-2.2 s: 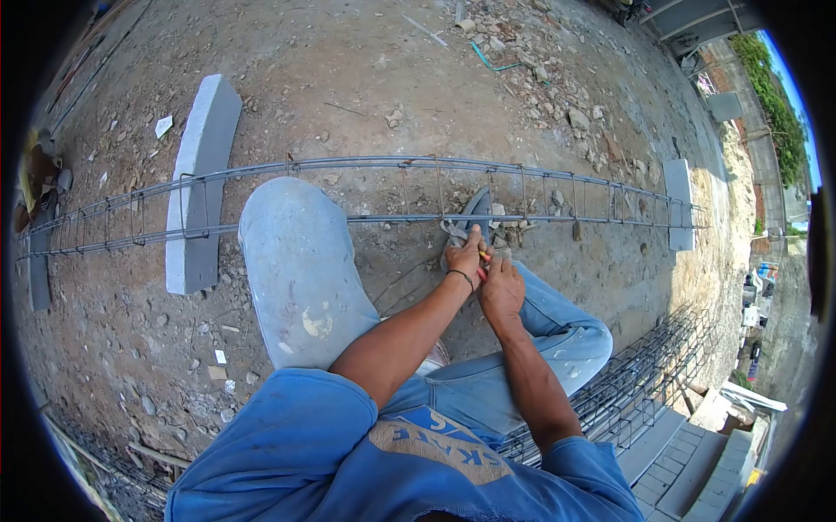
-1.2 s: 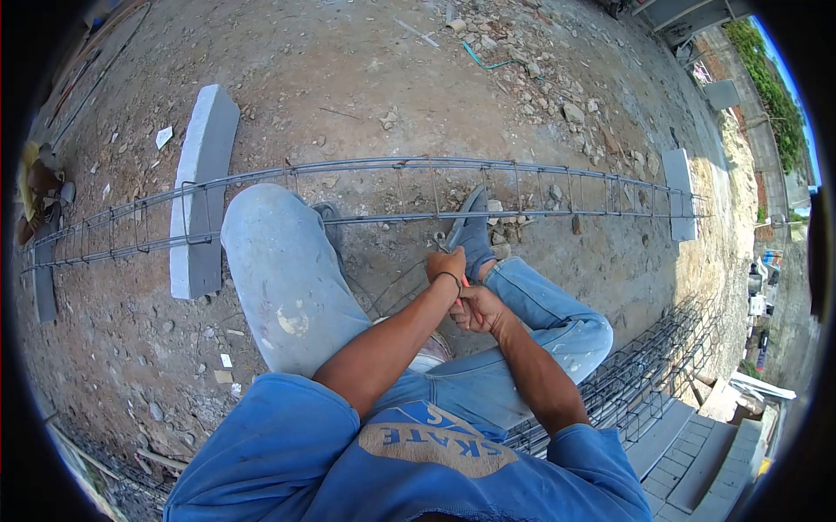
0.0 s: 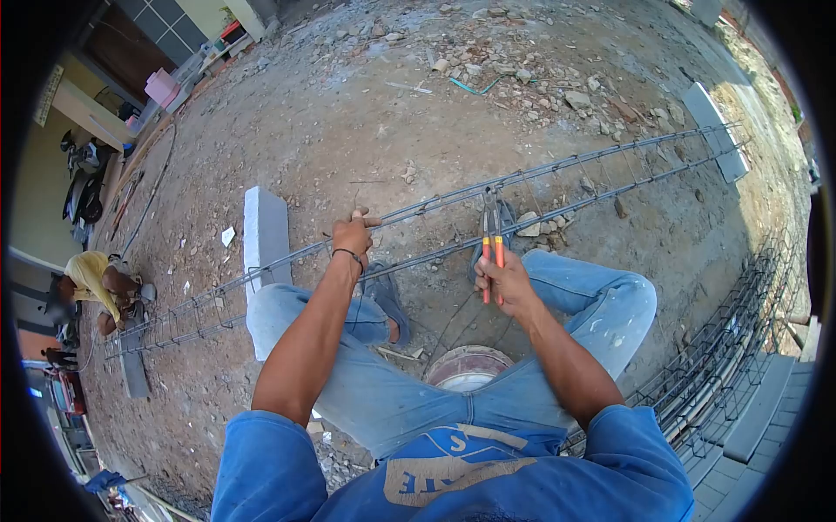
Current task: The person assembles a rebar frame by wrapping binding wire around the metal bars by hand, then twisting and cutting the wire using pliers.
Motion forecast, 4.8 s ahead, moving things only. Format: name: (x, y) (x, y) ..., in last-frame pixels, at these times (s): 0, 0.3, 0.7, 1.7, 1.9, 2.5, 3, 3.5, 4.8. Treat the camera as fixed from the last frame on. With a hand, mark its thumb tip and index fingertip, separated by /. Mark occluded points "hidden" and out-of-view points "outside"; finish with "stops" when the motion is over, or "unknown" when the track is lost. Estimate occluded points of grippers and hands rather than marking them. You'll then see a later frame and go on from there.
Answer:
pliers with red and yellow handles: (492, 243) (543, 188) stops
thin binding wire: (355, 219) (422, 253) (444, 239) (443, 203) (435, 200) (441, 201) (441, 199) (444, 201) (456, 198)
left hand: (360, 213)/(369, 214) (417, 240)/(423, 240) (425, 229)/(431, 222) (440, 214)/(437, 202) (437, 209)/(437, 202) (443, 206)/(446, 207) (444, 208)/(445, 203) (439, 194)/(439, 202) (440, 191)/(439, 196)
right hand: (484, 261)/(482, 244) (536, 208)/(551, 194) (452, 232)/(458, 229) (436, 185)/(444, 184) (425, 192)/(429, 192) (429, 187)/(434, 190) (432, 185)/(435, 189) (446, 195)/(445, 198) (466, 196)/(463, 190)

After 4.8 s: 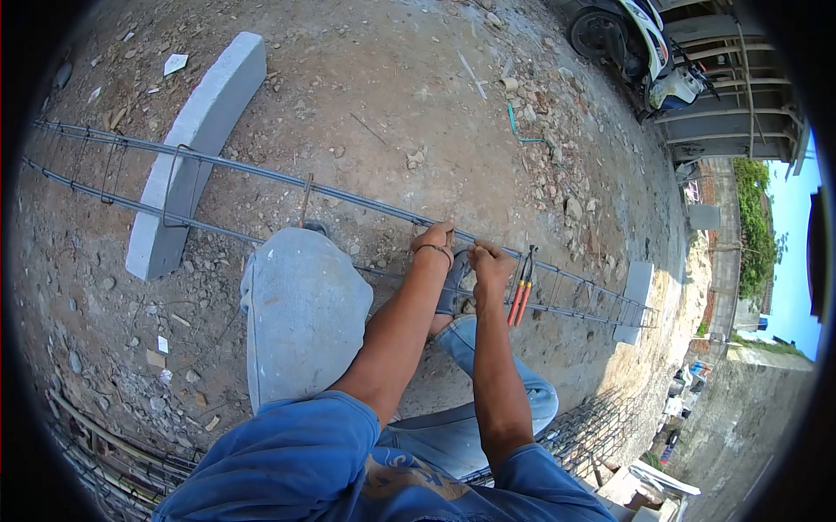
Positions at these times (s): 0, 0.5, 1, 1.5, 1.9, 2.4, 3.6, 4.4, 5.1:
pliers with red and yellow handles: (525, 284) (525, 284) (525, 284) (525, 284) (525, 284) (523, 284) (525, 235) (496, 205) (479, 204)
thin binding wire: (462, 240) (450, 233) (463, 235) (455, 214) (459, 234) (451, 230) (471, 229) (460, 227) (455, 214)
left hand: (450, 218)/(445, 222) (436, 210)/(445, 226) (442, 213)/(448, 221) (442, 217)/(452, 223) (441, 217)/(449, 220) (440, 217)/(449, 222) (465, 235)/(445, 232) (468, 229)/(447, 234) (471, 230)/(447, 234)
right hand: (477, 251)/(475, 240) (462, 231)/(466, 231) (480, 238)/(480, 238) (463, 204)/(468, 202) (470, 240)/(473, 234) (505, 296)/(521, 293) (528, 240)/(537, 242) (515, 210)/(500, 186) (505, 202)/(495, 188)

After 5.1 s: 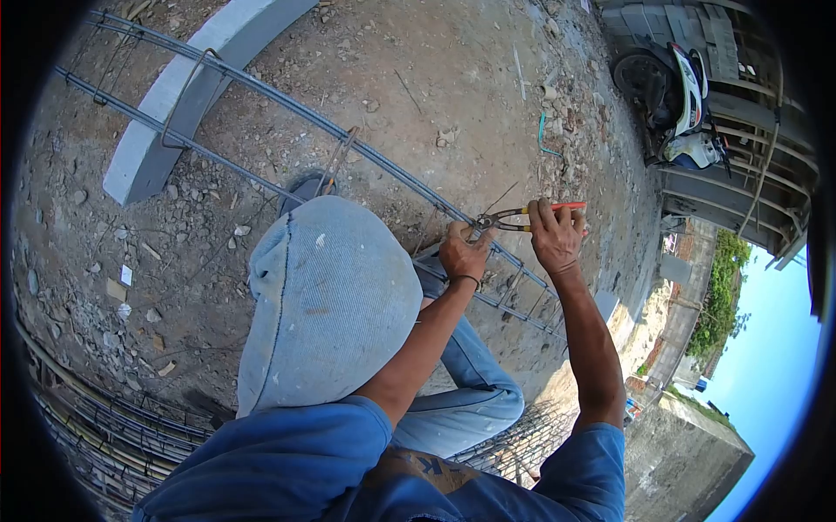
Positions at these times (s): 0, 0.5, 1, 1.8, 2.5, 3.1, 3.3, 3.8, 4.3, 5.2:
pliers with red and yellow handles: (526, 218) (526, 226) (522, 247) (532, 230) (529, 227) (527, 233) (527, 220) (528, 232) (527, 243) (525, 250)
left hand: (495, 231)/(468, 228) (497, 237)/(468, 227) (492, 240)/(466, 225) (508, 227)/(488, 235) (504, 208)/(506, 217) (498, 208)/(516, 211) (494, 202)/(511, 204) (498, 204)/(507, 216) (495, 207)/(508, 217) (505, 216)/(516, 222)
right hand: (541, 219)/(537, 203) (534, 231)/(542, 229) (518, 253)/(530, 252) (540, 247)/(547, 243) (538, 228)/(538, 205) (535, 246)/(546, 236) (540, 225)/(553, 210) (541, 245)/(555, 228) (534, 237)/(549, 257) (536, 259)/(539, 253)

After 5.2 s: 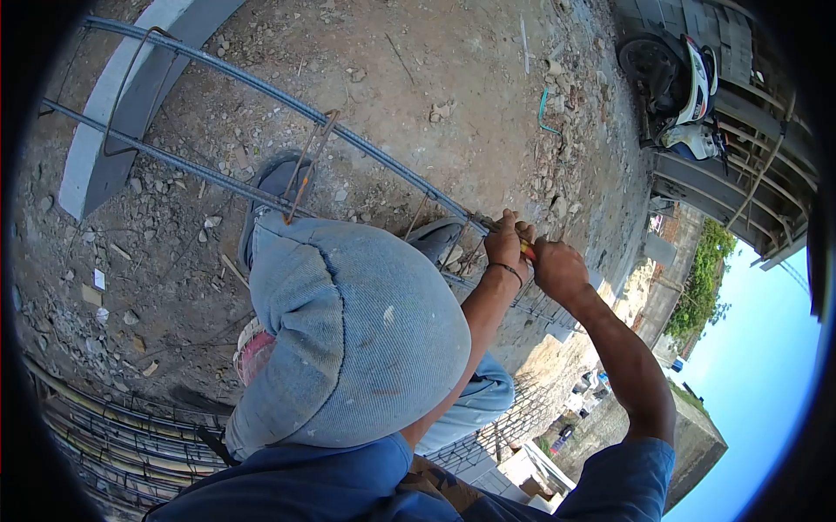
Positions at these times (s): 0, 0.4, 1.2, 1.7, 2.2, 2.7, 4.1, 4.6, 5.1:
pliers with red and yellow handles: (522, 245) (513, 267) (486, 348) (418, 427) (434, 412) (387, 262) (489, 251) stops
thin binding wire: hidden hidden (506, 302) hidden hidden hidden (284, 306) (300, 295) (315, 294)
left hand: (505, 210)/(516, 216) (495, 219)/(505, 232) (504, 301)/(502, 313) (351, 241)/(328, 222) (370, 232)/(362, 214) (349, 395)/(353, 398) (264, 286)/(269, 272) (295, 267)/(289, 264) (314, 254)/(311, 269)
right hand: (537, 262)/(540, 256) (509, 274)/(508, 285) (475, 392)/(461, 350) (395, 458)/(386, 417) (404, 438)/(407, 415) (400, 288)/(393, 269) (463, 289)/(471, 269) (313, 309)/(302, 310) (320, 308)/(309, 302)

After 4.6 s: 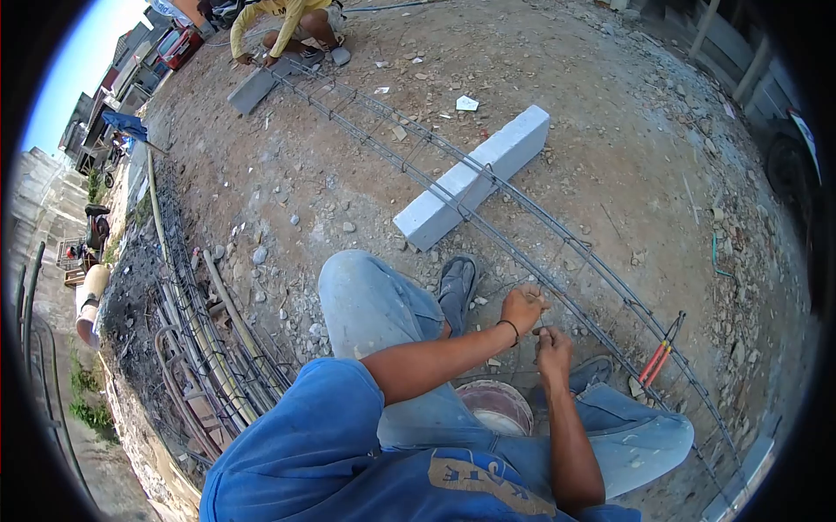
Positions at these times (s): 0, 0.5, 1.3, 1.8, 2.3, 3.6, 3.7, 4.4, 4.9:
thin binding wire: (539, 320) (546, 329) (545, 307) (555, 295) (553, 298) (559, 301) (559, 300) (565, 293) (557, 298)
left hand: (544, 298)/(540, 299) (554, 300)/(550, 309) (549, 296)/(550, 291) (550, 292)/(552, 287) (553, 295)/(554, 291) (554, 293)/(559, 294) stops
right hand: (543, 332)/(535, 335) (546, 340)/(539, 337) (545, 305)/(538, 305) (583, 276)/(584, 271) (571, 273)/(573, 270) (569, 305)/(581, 303) (568, 306)/(581, 304) (593, 289)/(591, 283) (569, 298)/(574, 298)

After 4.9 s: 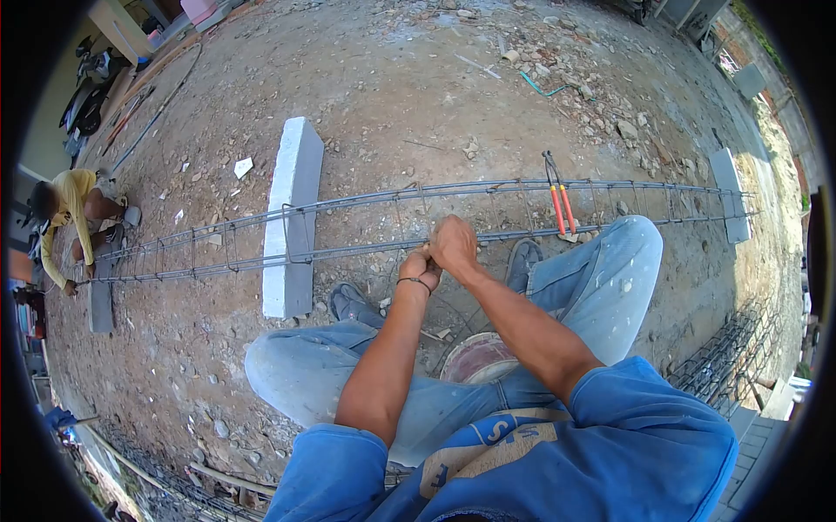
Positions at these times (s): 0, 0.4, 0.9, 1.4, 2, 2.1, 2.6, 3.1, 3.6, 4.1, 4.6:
pliers with red and yellow handles: (558, 192) (558, 192) (558, 192) (558, 192) (555, 187) (550, 188) (532, 187) (458, 293) (452, 290) (462, 286) (480, 269)
thin binding wire: (428, 248) (432, 247) (432, 248) (430, 248) (428, 242) (432, 242) (430, 246) (435, 264) (434, 257) (435, 255) (436, 248)
left hand: (427, 243)/(432, 237) (427, 246)/(430, 243) (426, 248)/(433, 245) (424, 239)/(433, 245) (437, 245)/(427, 250) (438, 245)/(429, 250) (438, 251)/(431, 253) (429, 272)/(432, 266) (430, 263)/(437, 265) (438, 270)/(445, 269) (459, 247)/(472, 253)
right hand: (435, 240)/(440, 235) (439, 250)/(438, 243) (433, 237)/(440, 243) (440, 245)/(435, 246) (560, 191)/(573, 188) (554, 200)/(570, 193) (542, 204)/(544, 199) (452, 309)/(449, 304) (446, 311)/(433, 293) (447, 295)/(447, 297) (474, 293)/(481, 283)

